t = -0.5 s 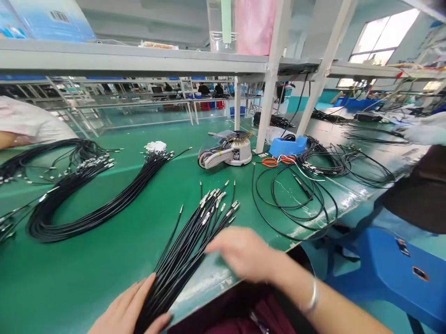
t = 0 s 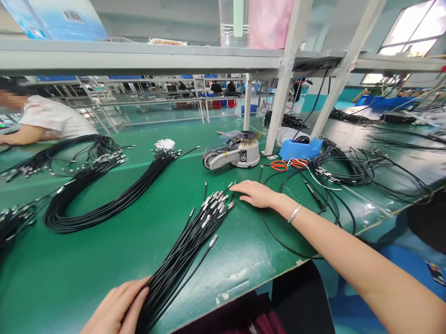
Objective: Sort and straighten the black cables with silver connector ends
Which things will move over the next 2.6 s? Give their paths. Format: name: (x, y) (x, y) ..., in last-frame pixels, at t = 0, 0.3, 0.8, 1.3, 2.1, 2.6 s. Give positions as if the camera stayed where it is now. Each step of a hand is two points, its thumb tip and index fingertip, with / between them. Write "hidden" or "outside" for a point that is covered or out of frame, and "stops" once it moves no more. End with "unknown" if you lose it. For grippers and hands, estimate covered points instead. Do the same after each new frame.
bundle of black cables with silver connectors: (179, 264) (182, 259) (185, 258) (174, 271) (184, 266) (183, 271)
right hand: (240, 199)/(231, 194) (237, 202)/(237, 203) (238, 209)/(236, 211) (231, 216)/(227, 218) (210, 200)/(209, 202) (211, 200)/(204, 201)

